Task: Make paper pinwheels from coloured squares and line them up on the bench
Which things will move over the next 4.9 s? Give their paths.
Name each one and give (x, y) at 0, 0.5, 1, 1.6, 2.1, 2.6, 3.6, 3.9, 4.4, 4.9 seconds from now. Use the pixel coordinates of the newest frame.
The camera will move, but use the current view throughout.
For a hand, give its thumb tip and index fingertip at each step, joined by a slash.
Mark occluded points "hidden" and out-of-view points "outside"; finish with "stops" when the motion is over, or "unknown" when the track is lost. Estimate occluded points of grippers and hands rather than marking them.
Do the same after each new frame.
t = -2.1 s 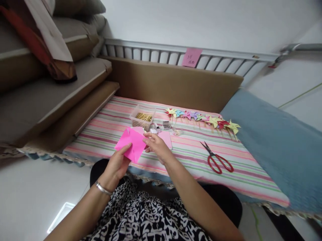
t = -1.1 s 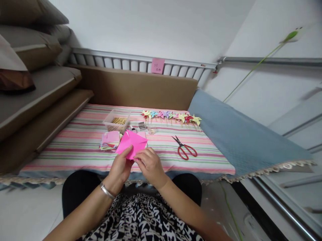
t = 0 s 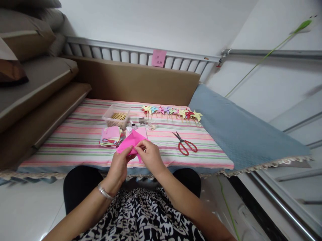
bright pink pinwheel paper: (133, 145) (132, 147) (138, 153) (139, 151) (131, 147) (131, 147) (136, 151) (136, 152) (136, 152) (138, 152)
left hand: (134, 146)/(135, 145) (133, 147)/(131, 145) (139, 154)/(138, 151) (140, 151)/(139, 150) (133, 147)/(131, 147) (132, 147)/(130, 148) (138, 151)/(137, 152) (139, 152)/(138, 151) stops
right hand: (136, 147)/(136, 148) (142, 144)/(140, 143) (138, 152)/(138, 135) (139, 149)/(142, 135) (145, 147)/(144, 138) (140, 156)/(137, 157) (140, 150)/(139, 151) (139, 152)/(139, 152) (140, 151)/(139, 151) (140, 149)/(139, 148)

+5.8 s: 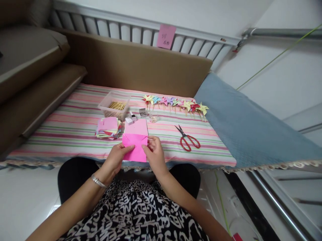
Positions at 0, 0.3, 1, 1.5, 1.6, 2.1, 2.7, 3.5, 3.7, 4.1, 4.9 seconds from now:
bright pink pinwheel paper: (135, 147) (136, 146) (134, 147) (135, 148) (134, 148) (129, 145) (131, 145) (134, 149) (134, 149) (135, 147) (140, 152)
left hand: (137, 145)/(137, 144) (139, 145)/(138, 142) (136, 145)/(135, 145) (138, 147)/(137, 147) (137, 147)/(136, 146) (132, 145)/(130, 145) (134, 146)/(132, 146) (137, 152)/(135, 151) (137, 151)/(137, 151) (138, 150)/(136, 150) (140, 154)/(138, 152)
right hand: (143, 145)/(146, 138) (140, 147)/(140, 146) (138, 146)/(137, 148) (138, 147)/(138, 149) (138, 147)/(137, 148) (143, 158)/(135, 153) (139, 155)/(137, 156) (138, 149)/(137, 150) (138, 148)/(136, 151) (139, 148)/(137, 139) (140, 153)/(137, 140)

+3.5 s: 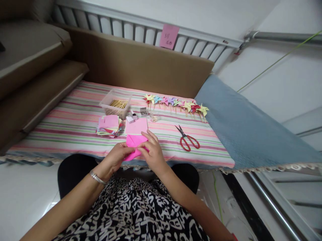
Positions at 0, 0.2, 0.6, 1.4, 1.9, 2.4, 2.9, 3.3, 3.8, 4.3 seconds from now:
bright pink pinwheel paper: (135, 147) (135, 147) (136, 145) (141, 151) (139, 145) (133, 142) (133, 144) (137, 146) stops
left hand: (138, 150)/(136, 149) (138, 149)/(138, 149) (139, 148)/(137, 148) (140, 152)/(138, 150) (141, 145)/(140, 143) (134, 142)/(130, 142) (135, 144)/(132, 143) (140, 149)/(137, 147) (139, 149)/(138, 148) (139, 150)/(137, 149)
right hand: (139, 147)/(138, 148) (139, 146)/(137, 149) (140, 146)/(138, 137) (141, 151)/(138, 138) (139, 143)/(142, 131) (146, 146)/(145, 134) (141, 152)/(139, 154) (140, 148)/(139, 149) stops

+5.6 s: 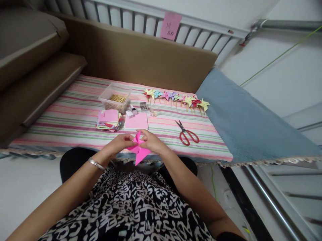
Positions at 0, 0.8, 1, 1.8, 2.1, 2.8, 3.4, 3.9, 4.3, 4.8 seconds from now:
bright pink pinwheel paper: (139, 147) (134, 139) (130, 136) (131, 138) (131, 137) (132, 140) (133, 141) (134, 138) (134, 140) (128, 116)
left hand: (137, 144)/(136, 143) (136, 138)/(134, 137) (132, 136)/(130, 136) (133, 138)/(131, 138) (135, 139)/(133, 138) (137, 141)/(136, 139) (138, 142)/(137, 140) (136, 139)/(134, 140) (138, 139)/(137, 139) (130, 117)/(127, 118)
right hand: (140, 146)/(135, 132) (137, 136)/(140, 127) (139, 142)/(141, 129) (140, 145)/(135, 145) (137, 141)/(136, 142) (138, 140)/(137, 142) (139, 140)/(138, 142) (142, 135)/(143, 134) (136, 141)/(138, 142) (135, 121)/(134, 122)

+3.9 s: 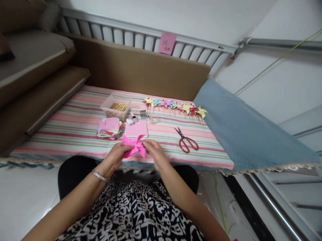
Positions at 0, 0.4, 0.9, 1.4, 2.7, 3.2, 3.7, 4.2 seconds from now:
bright pink pinwheel paper: (135, 146) (135, 148) (128, 124) (105, 104) hidden (105, 106) (106, 105) (110, 108)
left hand: (136, 147)/(135, 147) (138, 147)/(137, 147) (130, 125)/(128, 126) (106, 104)/(103, 107) unknown
right hand: (142, 143)/(143, 141) (137, 149)/(138, 150) (136, 129)/(134, 130) (133, 117)/(135, 117) (131, 121)/(132, 118) (132, 120)/(132, 119) (139, 126)/(138, 127) (140, 130)/(138, 130)

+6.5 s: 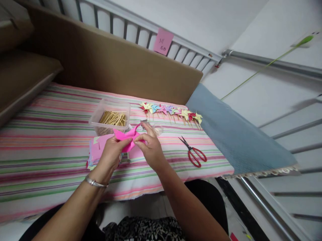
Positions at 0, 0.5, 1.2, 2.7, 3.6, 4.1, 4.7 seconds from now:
right hand: (136, 141)/(134, 142) (136, 140)/(133, 140) (135, 141)/(134, 141) (135, 140)/(136, 140) (136, 140)/(137, 141) (136, 139)/(137, 139) (137, 141)/(141, 135)

